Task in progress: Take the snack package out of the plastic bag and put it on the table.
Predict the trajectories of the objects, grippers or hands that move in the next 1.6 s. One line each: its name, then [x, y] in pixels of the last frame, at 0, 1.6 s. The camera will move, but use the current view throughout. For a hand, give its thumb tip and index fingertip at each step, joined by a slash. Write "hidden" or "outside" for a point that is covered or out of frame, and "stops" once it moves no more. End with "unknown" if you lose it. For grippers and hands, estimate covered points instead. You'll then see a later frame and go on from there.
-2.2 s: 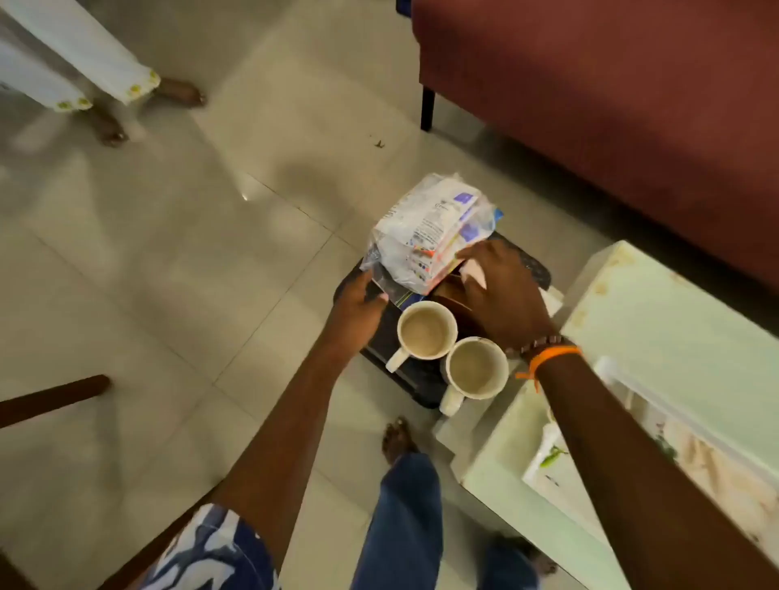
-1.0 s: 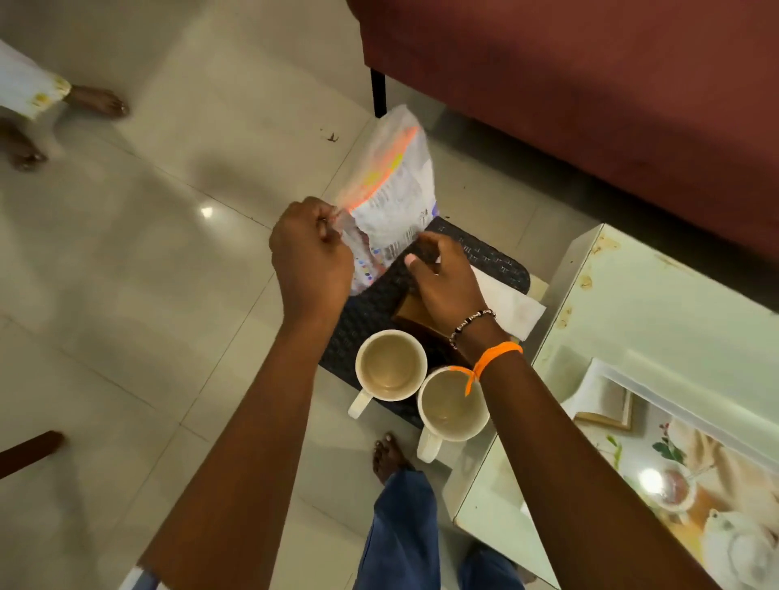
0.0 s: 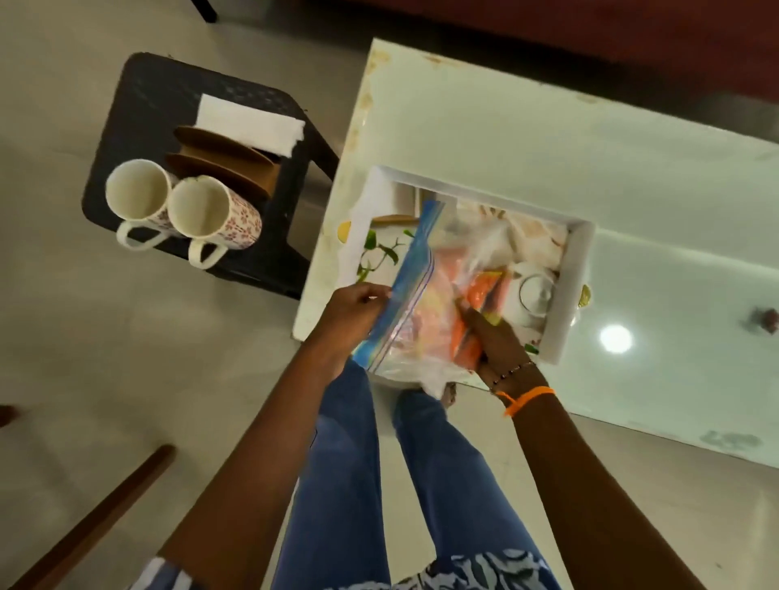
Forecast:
clear zip bag with blue seal: [436, 298] [422, 310]
left hand: [390, 296]/[399, 300] [389, 300]/[379, 315]
right hand: [456, 307]/[451, 309] [391, 294]/[385, 288]

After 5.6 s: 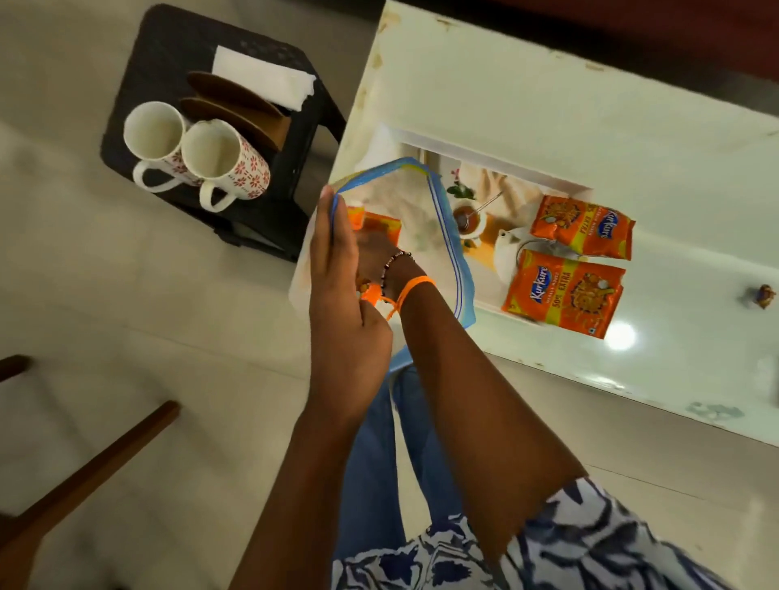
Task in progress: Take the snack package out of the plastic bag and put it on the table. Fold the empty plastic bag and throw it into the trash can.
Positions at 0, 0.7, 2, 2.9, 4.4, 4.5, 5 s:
clear zip bag with blue seal: [383, 249] [396, 223] [383, 226] [358, 241] [509, 235] [533, 237] [545, 286]
orange Kurkure snack packet: [371, 231] [536, 174] [502, 171] stops
orange Kurkure snack packet: hidden [354, 252] [341, 252] [487, 233] [480, 279] stops
left hand: [366, 285]/[324, 193] [417, 280]/[404, 197] [384, 288]/[370, 213] [393, 290]/[376, 213] [390, 225]/[391, 212] [426, 257]/[430, 248] [473, 285]/[470, 245]
right hand: [355, 244]/[346, 236] [535, 188]/[549, 171] [414, 254]/[402, 252] [506, 228]/[518, 191] [568, 277]/[554, 268] [599, 267]/[591, 259] [630, 307]/[638, 298]

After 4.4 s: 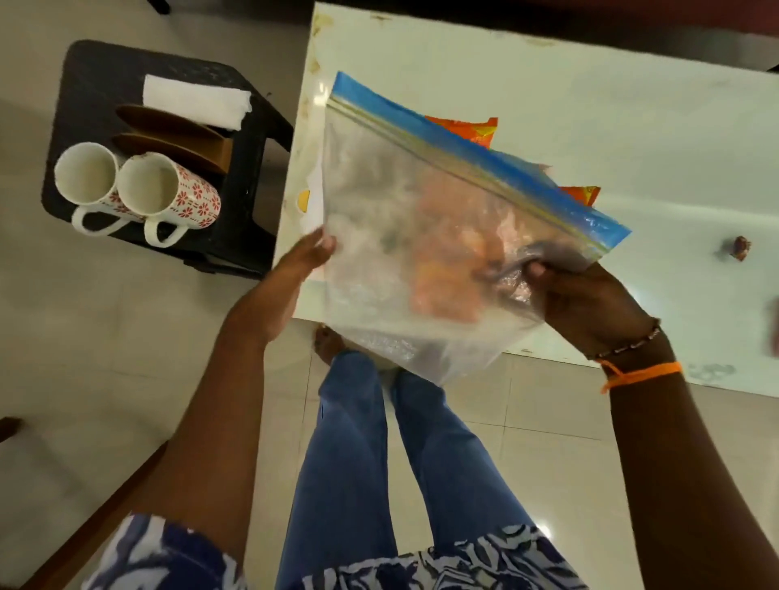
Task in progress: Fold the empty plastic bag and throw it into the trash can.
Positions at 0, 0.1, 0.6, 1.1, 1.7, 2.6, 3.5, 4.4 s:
clear zip bag with blue seal: [450, 231] [474, 230] [498, 278] [593, 275] outside outside outside outside
left hand: [337, 236]/[341, 221] [377, 264]/[385, 253] [433, 285]/[424, 244] [509, 232]/[525, 219] [750, 317]/[696, 309] outside outside outside
right hand: [522, 264]/[502, 258] [550, 250]/[538, 245] [596, 284]/[605, 273] [656, 343]/[665, 283] outside outside outside outside

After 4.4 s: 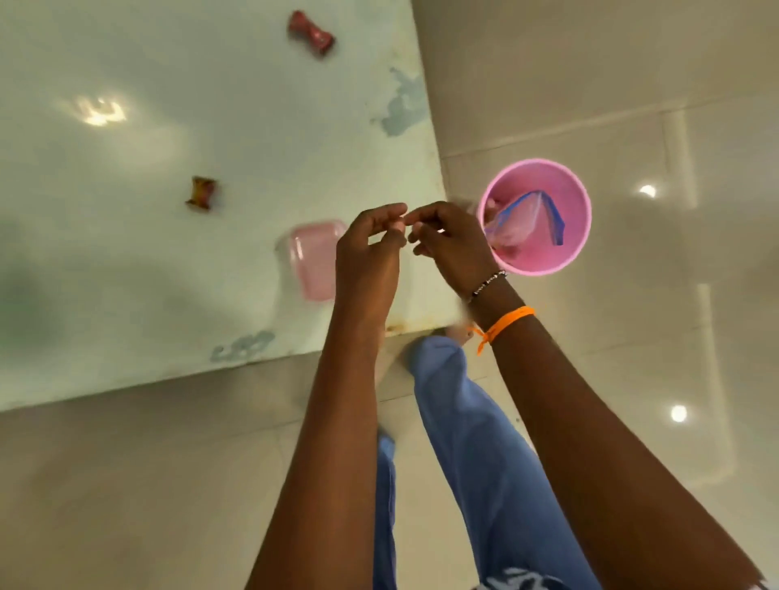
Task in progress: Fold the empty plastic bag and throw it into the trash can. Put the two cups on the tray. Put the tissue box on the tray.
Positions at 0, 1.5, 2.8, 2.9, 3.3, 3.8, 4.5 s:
left hand: [395, 225]/[408, 204] outside outside outside outside outside outside
right hand: [421, 229]/[405, 224] outside outside outside outside outside outside

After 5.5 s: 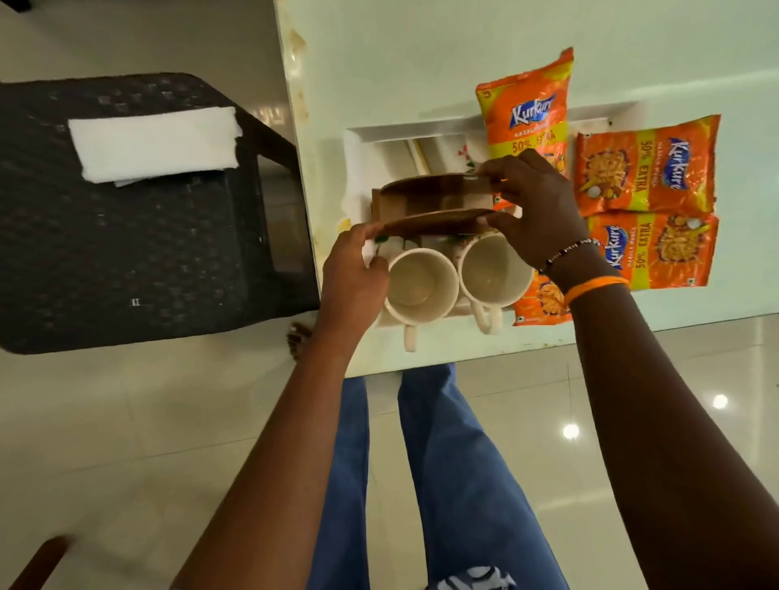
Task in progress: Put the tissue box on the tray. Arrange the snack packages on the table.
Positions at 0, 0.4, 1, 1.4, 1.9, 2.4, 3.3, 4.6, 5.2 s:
orange Kurkure snack packet: [651, 251] [651, 251] [651, 251] [651, 251] [651, 251] [651, 251] [651, 251] [670, 231] [653, 234]
orange Kurkure snack packet: [529, 122] [529, 122] [529, 122] [529, 122] [529, 122] [529, 122] [549, 116] stops
orange Kurkure snack packet: [544, 298] [544, 298] [544, 298] [544, 298] [544, 298] [544, 298] [544, 298] [545, 246] [539, 265]
brown wooden tissue holder: [433, 206] [430, 215] [416, 218] stops
folded white tissues: [155, 145] [155, 145] [156, 143] [278, 197] [439, 205] [437, 217] stops
left hand: [379, 250]/[386, 218] [363, 242]/[378, 229] [154, 220]/[167, 205] [202, 196]/[172, 179] [368, 221]/[378, 201] [361, 234]/[368, 203] [538, 142]/[527, 131] [577, 268]/[570, 210] [563, 272]/[563, 232]
right hand: [482, 222]/[481, 173] [459, 204]/[463, 181] [199, 145]/[226, 151] [330, 177]/[331, 156] [485, 196]/[483, 174] [497, 210]/[490, 190] [563, 181]/[586, 133] [618, 233]/[606, 210] [575, 314]/[577, 300]

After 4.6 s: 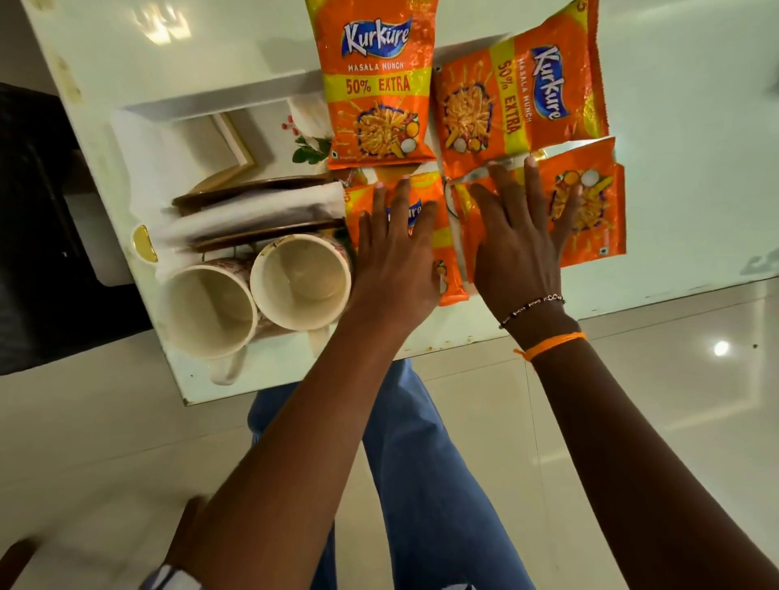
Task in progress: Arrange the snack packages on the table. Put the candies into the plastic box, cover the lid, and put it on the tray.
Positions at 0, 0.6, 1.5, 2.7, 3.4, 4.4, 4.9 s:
orange Kurkure snack packet: [554, 209] [531, 215] [531, 215] [704, 91] [742, 49] stops
orange Kurkure snack packet: [519, 94] [519, 94] [519, 94] outside outside stops
orange Kurkure snack packet: [377, 75] [377, 75] [377, 75] outside outside stops
orange Kurkure snack packet: [408, 237] [409, 260] [422, 275] [567, 171] [619, 124] stops
white mug with red flowers: [211, 310] [211, 310] [211, 310] [371, 165] [399, 121] hidden hidden
white mug with red flowers: [301, 281] [301, 281] [301, 281] [475, 133] [506, 102] stops
brown wooden tissue holder: [259, 213] [259, 213] [259, 213] [396, 74] [425, 41] stops
folded white tissues: [256, 213] [256, 213] [256, 213] [402, 74] [421, 47] stops
white printed serving tray: [335, 195] [335, 195] [335, 195] [481, 78] [507, 43] stops
left hand: [443, 263]/[430, 191] [426, 269]/[428, 219] [279, 390]/[289, 386] [349, 223]/[333, 205] [430, 237]/[416, 218] outside outside
right hand: [472, 222]/[476, 188] [443, 320]/[443, 302] [510, 290]/[526, 280] [664, 177]/[685, 157] [720, 149]/[724, 128] outside outside

